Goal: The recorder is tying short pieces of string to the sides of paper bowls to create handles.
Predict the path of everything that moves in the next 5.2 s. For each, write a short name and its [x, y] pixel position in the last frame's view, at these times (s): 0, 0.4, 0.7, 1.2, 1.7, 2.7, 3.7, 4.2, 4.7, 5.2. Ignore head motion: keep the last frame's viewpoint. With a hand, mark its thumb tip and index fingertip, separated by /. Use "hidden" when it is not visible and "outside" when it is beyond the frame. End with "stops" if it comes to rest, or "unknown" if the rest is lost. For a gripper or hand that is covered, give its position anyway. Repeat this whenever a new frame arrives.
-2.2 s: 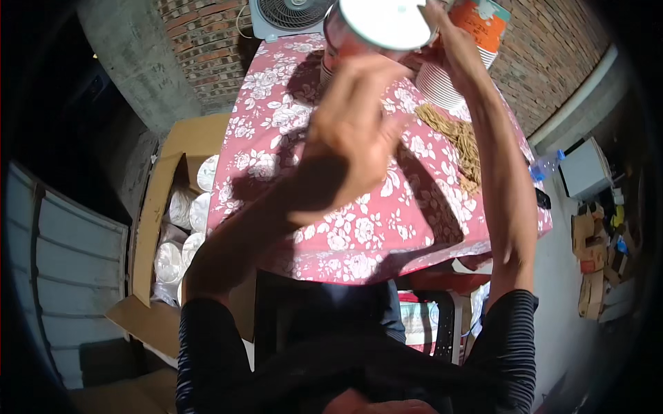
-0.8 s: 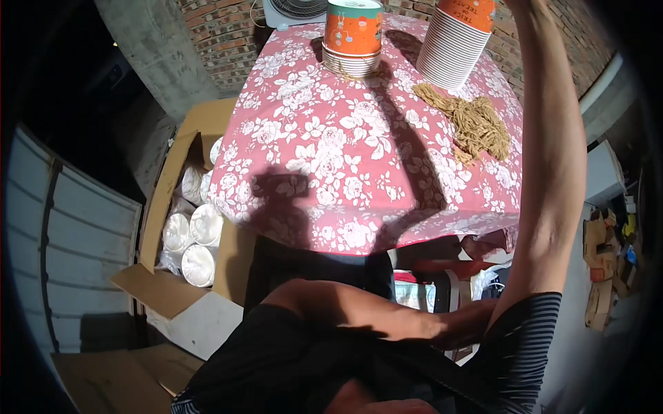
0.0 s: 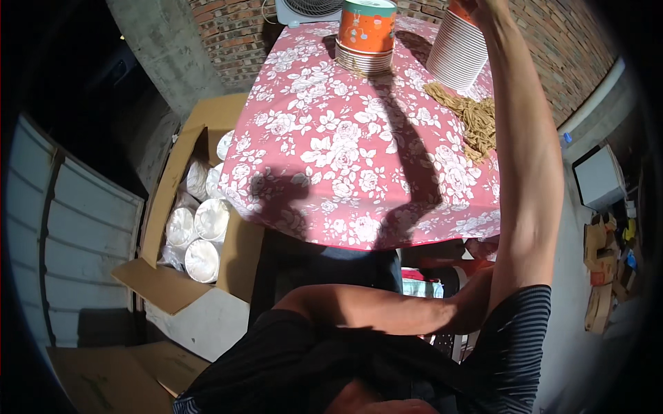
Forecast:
orange paper bowl with teal band: [367, 26] [367, 26] [367, 26] [367, 26] [373, 36] [369, 40] [360, 33] stops
orange paper bowl with teal band: [462, 9] [462, 9] [462, 9] [462, 9] [462, 9] [462, 9] [466, 3] [478, 11] stops
left hand: [509, 266]/[528, 280] [509, 262]/[525, 270] [468, 245]/[480, 259] [435, 169]/[433, 169] [363, 25]/[367, 10] [368, 13]/[366, 10] [443, 37]/[455, 29] [470, 46]/[474, 42] stops
right hand: outside outside [439, 2]/[436, 3] [418, 74]/[416, 74] [372, 65]/[384, 64] [374, 82]/[373, 78] outside outside outside outside

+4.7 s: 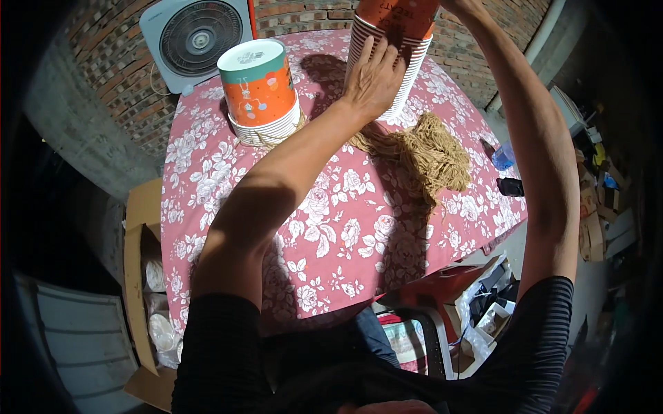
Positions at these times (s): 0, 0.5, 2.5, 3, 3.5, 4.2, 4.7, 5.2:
orange paper bowl with teal band: [397, 14] [393, 15] [287, 237] [279, 227] [284, 224] stops
short piece of tan string: hidden hidden hidden hidden hidden hidden [429, 252] [425, 231]
left hand: [391, 74]/[397, 56] [391, 68]/[394, 53] [274, 271]/[275, 260] [315, 265]/[309, 251] [316, 264]/[312, 255] [288, 302]/[278, 290] [343, 327]/[347, 325] [360, 319]/[364, 306]

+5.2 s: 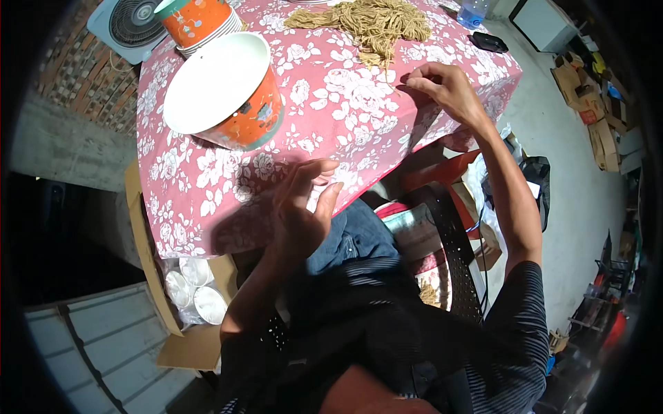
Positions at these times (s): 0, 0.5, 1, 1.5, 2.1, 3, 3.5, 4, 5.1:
orange paper bowl with teal band: [226, 93] [226, 93] [226, 93] [226, 93] [233, 84] [233, 96] [233, 94] [236, 96] [246, 94]
short piece of tan string: [392, 83] [389, 91] [373, 139] [330, 230] [360, 119] [333, 128] [331, 130] [322, 127] [325, 119]
left hand: [336, 186]/[331, 164] [365, 173]/[365, 156] [370, 183]/[377, 191] [323, 237]/[326, 241] [222, 137]/[206, 112] [257, 135]/[243, 98] [259, 133]/[242, 96] [257, 134]/[243, 101] [259, 135]/[257, 125]
right hand: [408, 84]/[411, 83] [397, 103]/[404, 108] [386, 191]/[381, 177] [341, 236]/[335, 230] [326, 150]/[325, 143] [297, 138]/[299, 135] [290, 136]/[293, 136] [277, 130]/[283, 131] [280, 124]/[275, 102]

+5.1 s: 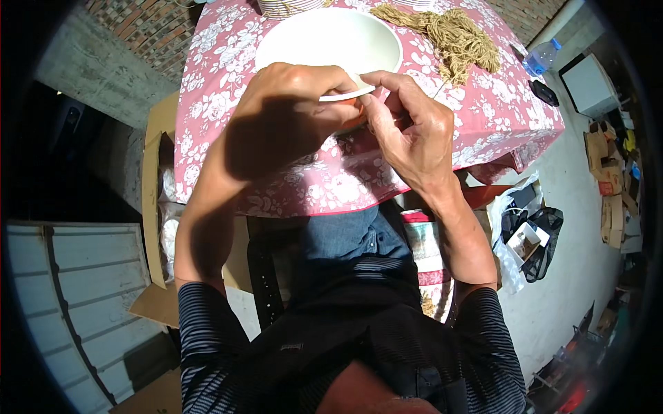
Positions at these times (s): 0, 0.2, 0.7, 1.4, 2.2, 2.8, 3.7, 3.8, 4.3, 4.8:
orange paper bowl with teal band: [329, 62] [327, 64] [325, 70] [321, 80] [323, 71] [330, 59] [319, 60] [321, 59] [336, 60] [343, 63]
short piece of tan string: [414, 112] [412, 112] [412, 109] [355, 85] [373, 87] [390, 114] [385, 94] [383, 95] [385, 104] [378, 90]
left hand: [352, 103]/[350, 93] [349, 92]/[347, 94] [354, 90]/[335, 91] [341, 60]/[338, 67] [352, 64]/[358, 71] [389, 96]/[381, 102] [380, 104]/[389, 81] [384, 115]/[394, 90] [376, 94]/[383, 93] [370, 82]/[370, 81]
right hand: [370, 101]/[372, 79] [369, 98]/[371, 80] [371, 99]/[370, 82] [358, 97]/[354, 98] [362, 100]/[365, 83] [450, 79]/[424, 75] [392, 115]/[393, 117] [397, 112]/[392, 118] [394, 108]/[383, 99] [378, 109]/[376, 108]

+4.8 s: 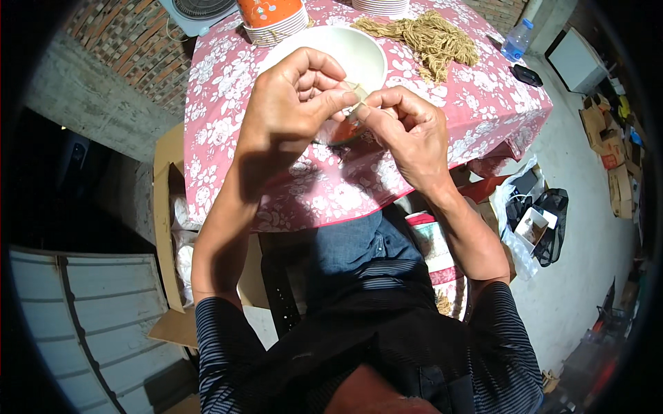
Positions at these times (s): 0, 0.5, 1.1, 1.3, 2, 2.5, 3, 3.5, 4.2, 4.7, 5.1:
orange paper bowl with teal band: [326, 79] [331, 79] [329, 80] [331, 81] [330, 83] [303, 69] [312, 82] [313, 81] [327, 68] [315, 63] [315, 63]
short piece of tan string: [357, 97] [362, 104] [362, 106] [363, 105] [360, 107] [376, 105] [445, 57] [413, 18] [412, 32] [384, 50] [395, 73]
left hand: [349, 91]/[349, 91] [348, 100]/[347, 99] [356, 95]/[351, 100] [356, 94]/[350, 99] [342, 89]/[345, 88] [357, 115]/[357, 104] [337, 96]/[333, 96] [256, 98]/[255, 92] [330, 98]/[338, 84] [367, 104]/[361, 71] [369, 94]/[369, 75]
right hand: [360, 114]/[360, 114] [365, 111]/[368, 108] [359, 115]/[370, 103] [361, 112]/[380, 95] [376, 112]/[380, 110] [381, 106]/[385, 106] [458, 27]/[444, 42] [460, 9]/[447, 24] [443, 13]/[432, 22] [415, 32]/[401, 39] [420, 32]/[413, 40]

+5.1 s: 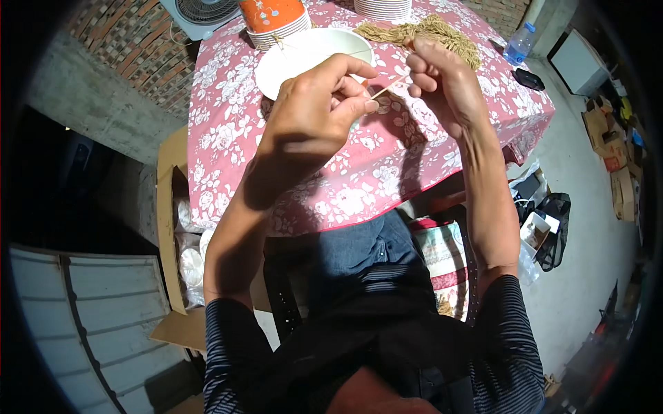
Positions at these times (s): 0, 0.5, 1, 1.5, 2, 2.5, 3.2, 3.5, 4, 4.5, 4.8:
orange paper bowl with teal band: [315, 69] [315, 69] [314, 70] [316, 73] [314, 74] [316, 74] [320, 72] [321, 73] [328, 73] [322, 76] [316, 79]
short piece of tan string: [394, 81] [381, 100] [372, 83] [360, 86] [360, 86] [363, 85] [370, 73] [370, 70] [374, 73] [371, 78] [353, 69]
left hand: [367, 102]/[368, 83] [372, 126]/[367, 119] [337, 103]/[332, 79] [327, 105]/[324, 79] [328, 104]/[324, 77] [331, 102]/[326, 80] [336, 98]/[332, 78] [332, 90]/[329, 72] [336, 89]/[336, 73] [339, 101]/[350, 87] [341, 91]/[343, 70]
right hand: [419, 38]/[412, 46] [378, 132]/[372, 132] [382, 107]/[380, 109] [359, 108]/[361, 109] [354, 111]/[357, 111] [355, 113]/[358, 116] [352, 105]/[354, 109] [351, 102]/[352, 106] [348, 108]/[352, 112] [351, 116]/[353, 118] [360, 104]/[360, 86]

